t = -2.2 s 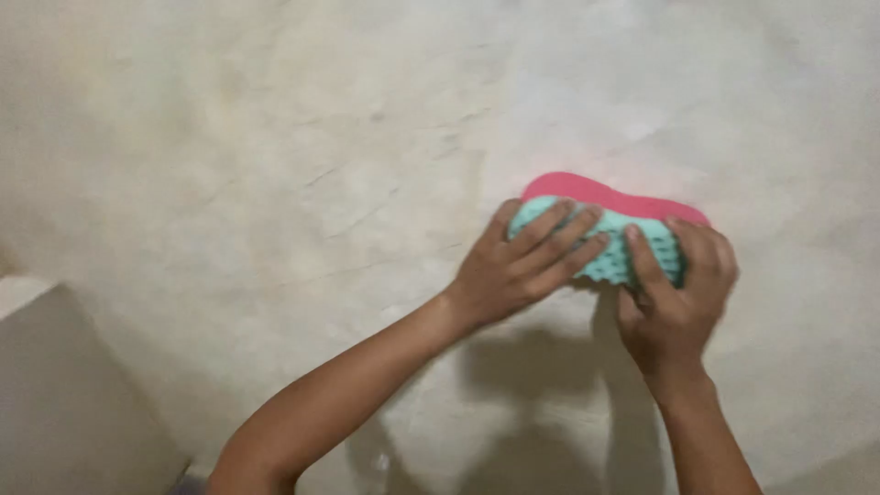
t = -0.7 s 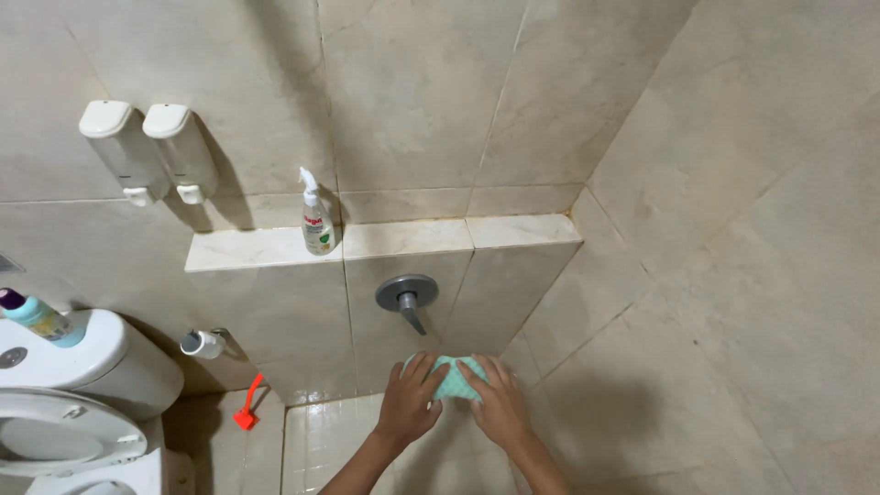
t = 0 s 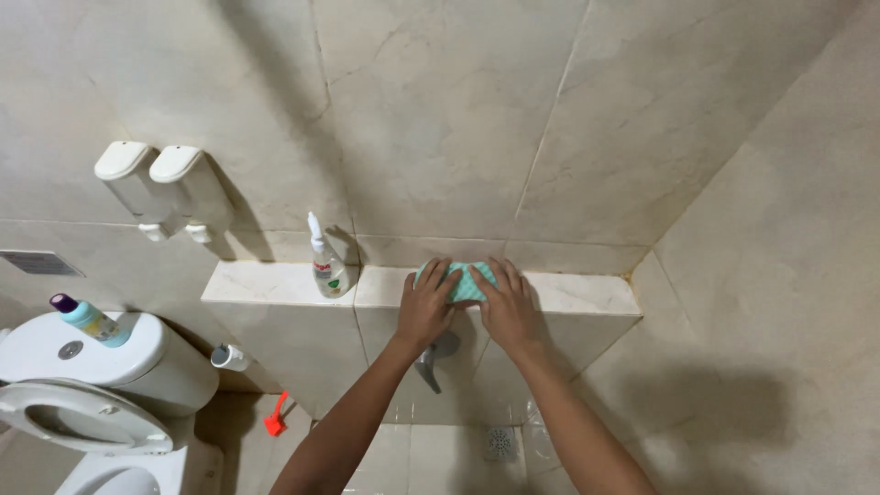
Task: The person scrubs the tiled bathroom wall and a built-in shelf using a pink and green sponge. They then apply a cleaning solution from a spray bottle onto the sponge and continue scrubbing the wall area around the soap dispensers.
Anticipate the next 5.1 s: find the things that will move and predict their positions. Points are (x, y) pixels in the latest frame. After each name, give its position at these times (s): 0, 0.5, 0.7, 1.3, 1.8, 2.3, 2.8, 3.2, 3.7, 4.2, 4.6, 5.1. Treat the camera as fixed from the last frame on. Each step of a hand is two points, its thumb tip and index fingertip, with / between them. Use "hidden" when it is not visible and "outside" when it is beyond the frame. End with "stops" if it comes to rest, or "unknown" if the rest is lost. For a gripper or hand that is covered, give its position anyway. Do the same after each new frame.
pink and green sponge: (465, 282) (468, 284) (462, 286) (532, 162) (489, 155) (486, 155) (472, 165) (467, 153) (472, 170) (468, 147) (479, 169) (487, 126)
left hand: (452, 311)/(458, 274) (468, 309)/(460, 273) (464, 312)/(456, 279) (512, 174)/(531, 152) (470, 176)/(478, 164) (468, 173)/(478, 157) (450, 184)/(460, 170) (439, 174)/(454, 155) (448, 188)/(462, 172) (437, 167)/(456, 147) (450, 185)/(472, 170) (455, 143)/(473, 128)
right hand: (482, 307)/(471, 270) (478, 305)/(475, 270) (477, 309)/(473, 278) (553, 201)/(558, 170) (510, 185)/(505, 167) (504, 183)/(511, 161) (496, 193)/(492, 169) (491, 185)/(485, 156) (499, 202)/(494, 173) (494, 181)/(486, 150) (511, 200)/(500, 171) (517, 156)/(506, 129)

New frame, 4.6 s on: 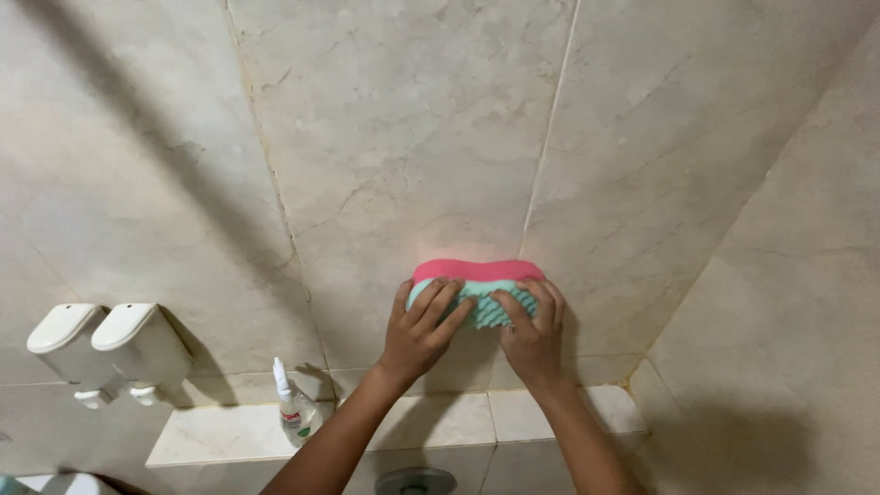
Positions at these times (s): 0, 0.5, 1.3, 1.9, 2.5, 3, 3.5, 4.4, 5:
pink and green sponge: (476, 292) (481, 256) (485, 254) (497, 258) (471, 256) (498, 220) (482, 257) (489, 284) (458, 297)
left hand: (448, 311)/(469, 296) (450, 275)/(468, 261) (456, 276)/(474, 258) (472, 280)/(492, 261) (442, 279)/(461, 262) (472, 242)/(492, 221) (457, 279)/(473, 263) (471, 305)/(483, 289) (434, 321)/(445, 306)
right hand: (510, 316)/(497, 293) (512, 278)/(499, 258) (515, 273)/(508, 257) (532, 280)/(520, 259) (505, 275)/(489, 260) (529, 241)/(523, 219) (520, 278)/(505, 261) (520, 304)/(512, 289) (485, 317)/(475, 303)

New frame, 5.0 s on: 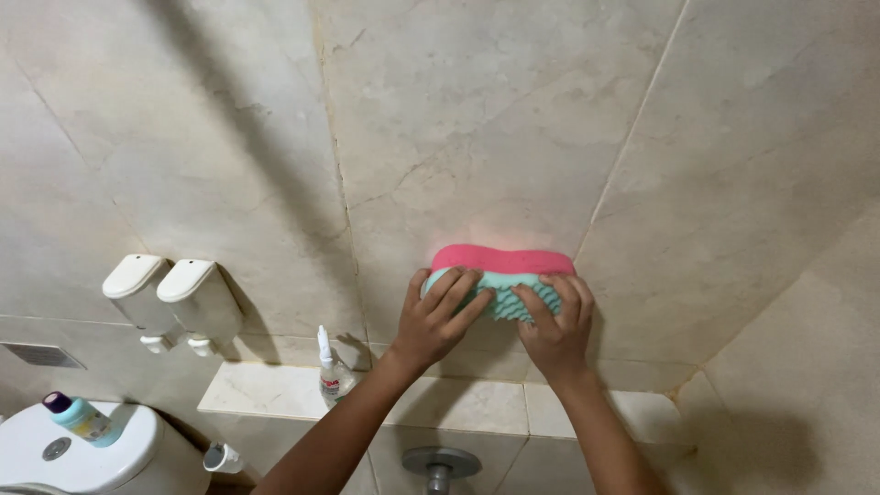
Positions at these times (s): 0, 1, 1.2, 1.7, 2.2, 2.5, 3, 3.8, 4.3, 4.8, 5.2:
pink and green sponge: (500, 281) (506, 308) (529, 302) (504, 323) (508, 322) (494, 333) (515, 337) (524, 347) (491, 327) (535, 299) (499, 310)
left hand: (474, 303)/(487, 288) (481, 327)/(494, 313) (506, 322)/(521, 306) (476, 344)/(489, 328) (482, 343)/(497, 327) (468, 353)/(480, 338) (494, 356)/(504, 339) (504, 366)/(516, 350) (464, 347)/(475, 336) (507, 315)/(524, 303) (473, 329)/(485, 318)
right hand: (525, 304)/(517, 289) (536, 327)/(524, 314) (559, 324)/(551, 306) (528, 342)/(520, 332) (532, 342)/(527, 328) (516, 348)/(510, 339) (539, 355)/(532, 337) (547, 359)/(547, 353) (514, 341)/(507, 335) (559, 325)/(559, 305) (525, 330)/(517, 317)

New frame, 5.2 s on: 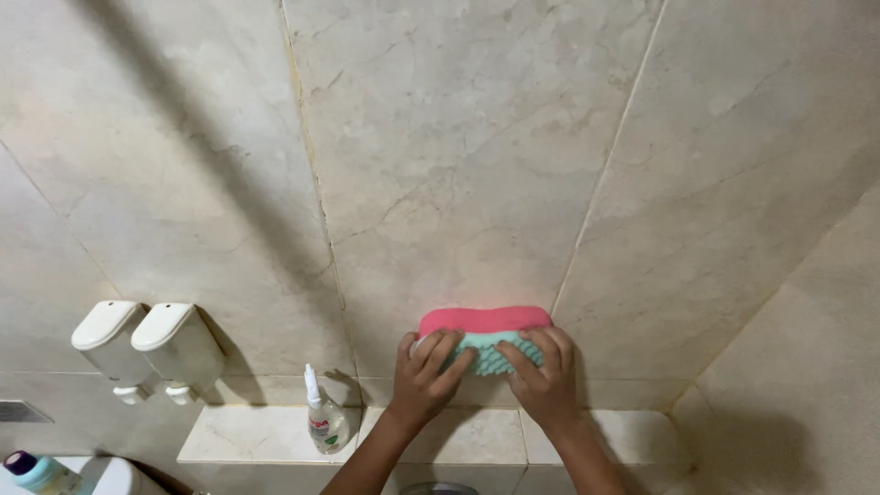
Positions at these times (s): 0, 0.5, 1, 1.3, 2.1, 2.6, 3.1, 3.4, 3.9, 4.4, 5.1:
pink and green sponge: (483, 338) (513, 312) (489, 350) (501, 343) (509, 360) (498, 385) (474, 368) (478, 373) (504, 335) (526, 347) (489, 345)
left hand: (457, 359)/(469, 348) (477, 333)/(501, 317) (464, 373)/(473, 360) (477, 366)/(488, 353) (485, 383)/(498, 368) (479, 412)/(484, 393) (452, 395)/(461, 377) (459, 398)/(466, 383) (480, 357)/(492, 343) (501, 365)/(516, 353) (467, 371)/(480, 353)
right hand: (510, 356)/(501, 345) (541, 334)/(535, 315) (515, 365)/(506, 355) (524, 364)/(519, 349) (531, 382)/(529, 363) (522, 411)/(513, 391) (502, 387)/(494, 372) (504, 396)/(498, 381) (526, 361)/(527, 338) (551, 371)/(551, 352) (518, 372)/(516, 349)

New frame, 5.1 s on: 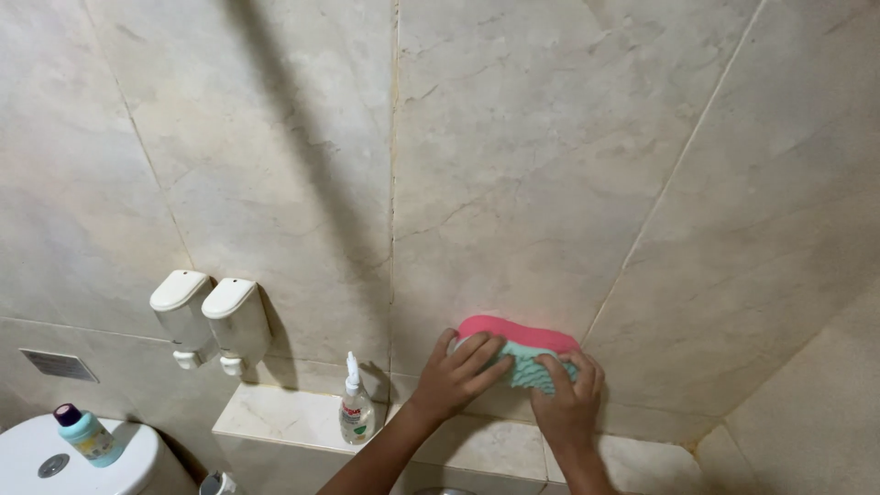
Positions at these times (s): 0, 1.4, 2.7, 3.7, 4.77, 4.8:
pink and green sponge: (516, 352) (460, 324) (504, 311) (489, 306) (500, 308) (497, 311)
left hand: (493, 373)/(507, 357) (435, 347)/(444, 325) (477, 333)/(492, 311) (460, 329)/(472, 308) (473, 330)/(484, 313) (471, 333)/(482, 316)
right hand: (539, 382)/(541, 359) (484, 354)/(484, 328) (531, 344)/(534, 317) (519, 335)/(515, 311) (526, 339)/(524, 315) (523, 341)/(521, 317)

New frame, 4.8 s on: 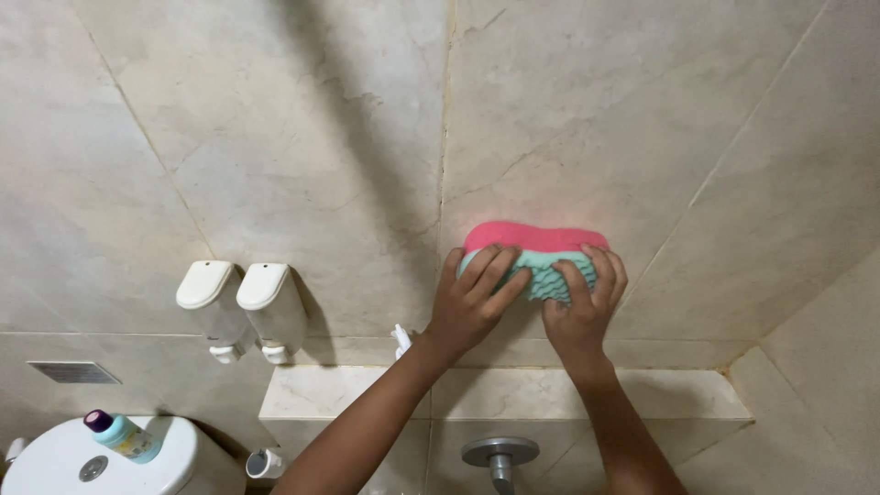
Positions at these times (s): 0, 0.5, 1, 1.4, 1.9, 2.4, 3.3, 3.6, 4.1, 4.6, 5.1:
pink and green sponge: (533, 261) (506, 332) (499, 361) (532, 362) (553, 361) (518, 377) (574, 372) (517, 369) (585, 368) (603, 365) (549, 370)
left hand: (511, 287)/(522, 269) (503, 362)/(500, 330) (495, 387)/(483, 351) (532, 385)/(518, 350) (554, 383)/(545, 351) (512, 398)/(506, 367) (566, 395)/(569, 364) (506, 392)/(503, 362) (579, 388)/(577, 357) (583, 381)/(592, 357) (546, 392)/(544, 360)
right hand: (558, 288)/(559, 265) (532, 359)/(523, 326) (501, 384)/(504, 347) (544, 384)/(543, 350) (567, 384)/(566, 349) (530, 400)/(529, 366) (593, 392)/(590, 358) (535, 389)/(525, 357) (606, 390)/(598, 358) (622, 387)/(619, 353) (574, 391)/(567, 359)

